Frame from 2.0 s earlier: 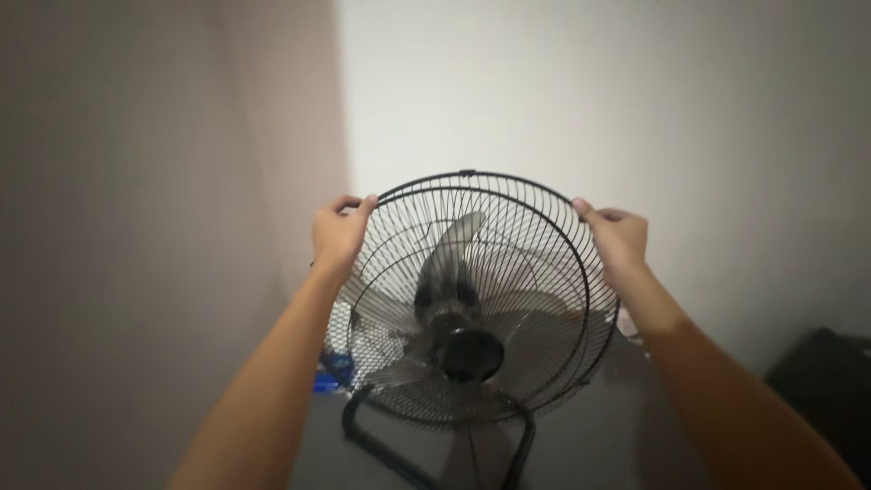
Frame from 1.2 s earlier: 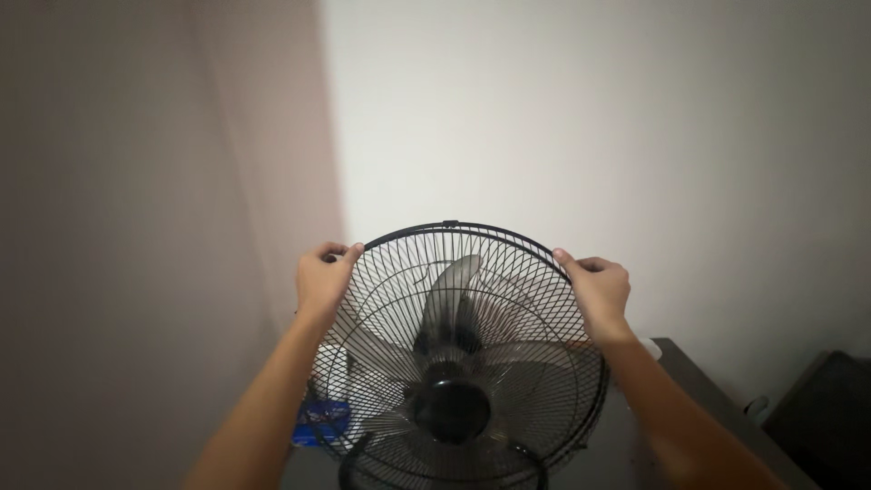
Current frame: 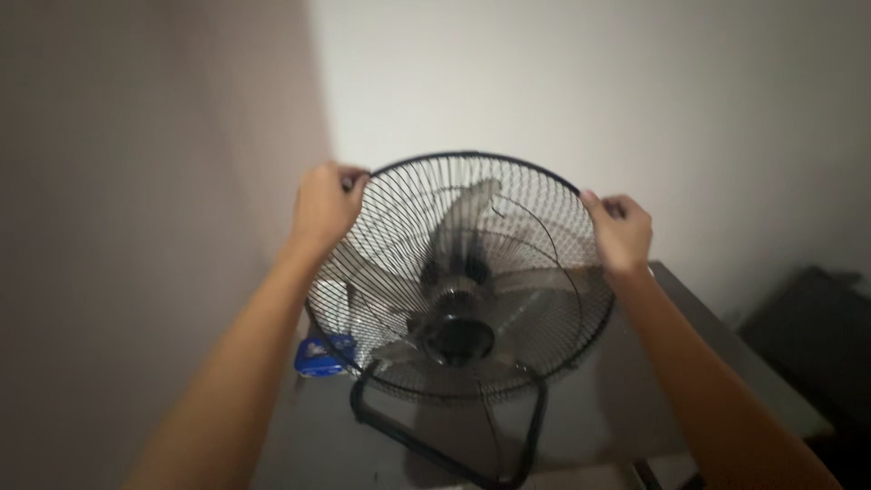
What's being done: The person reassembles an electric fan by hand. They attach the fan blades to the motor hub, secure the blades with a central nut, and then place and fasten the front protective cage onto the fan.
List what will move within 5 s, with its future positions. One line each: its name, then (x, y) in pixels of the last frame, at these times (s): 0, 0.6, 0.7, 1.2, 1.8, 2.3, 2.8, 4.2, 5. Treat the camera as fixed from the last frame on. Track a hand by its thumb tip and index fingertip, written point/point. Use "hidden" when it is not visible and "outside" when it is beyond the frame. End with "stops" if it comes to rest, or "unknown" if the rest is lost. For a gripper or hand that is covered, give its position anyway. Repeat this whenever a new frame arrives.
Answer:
black wire front fan cage: (460, 282) (441, 266) (435, 260) (433, 265) (421, 269) (408, 272) (413, 282) (463, 261) (467, 264)
left hand: (371, 174)/(366, 169) (560, 278)/(566, 184) (560, 275)/(562, 185) (560, 274)/(553, 190) (560, 271)/(552, 189) (561, 350)/(598, 310) (567, 330)/(582, 313) (328, 366)/(324, 357) (298, 230)/(279, 210)
right hand: (586, 195)/(597, 207) (633, 277)/(637, 270) (628, 280)/(627, 271) (603, 265)/(615, 250) (613, 272)/(612, 259) (563, 371)/(543, 369) (559, 367)/(542, 361) (366, 425)/(374, 424) (309, 207)/(310, 184)

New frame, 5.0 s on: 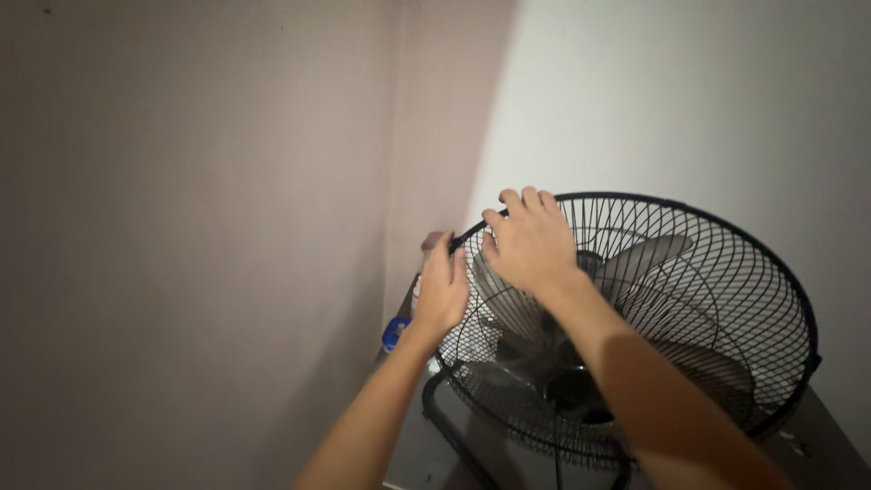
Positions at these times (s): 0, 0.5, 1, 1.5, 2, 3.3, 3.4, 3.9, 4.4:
black wire front fan cage: (619, 331) (623, 325) (619, 315) (592, 321) (592, 322) (567, 326) (578, 311) (586, 329) (579, 333)
left hand: (462, 252)/(449, 230) (436, 260)/(448, 236) (435, 358)/(431, 334) (449, 392)/(434, 362) (444, 386)/(436, 362) unknown
right hand: (487, 235)/(491, 216) (486, 228)/(491, 213) (481, 236)/(488, 219) (436, 282)/(437, 256) (442, 281)/(441, 263) (548, 479)/(506, 456) (553, 467)/(518, 439) (562, 472)/(549, 434) (555, 488)/(545, 459)

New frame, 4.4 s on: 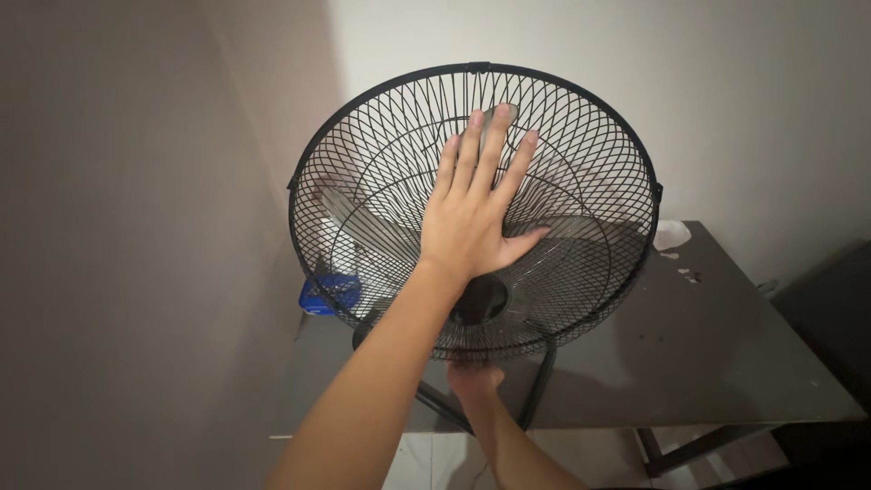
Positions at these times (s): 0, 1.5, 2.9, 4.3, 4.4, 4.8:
left hand: (548, 231)/(531, 131) outside outside outside outside unknown
right hand: (492, 354)/(481, 333) outside outside outside outside unknown

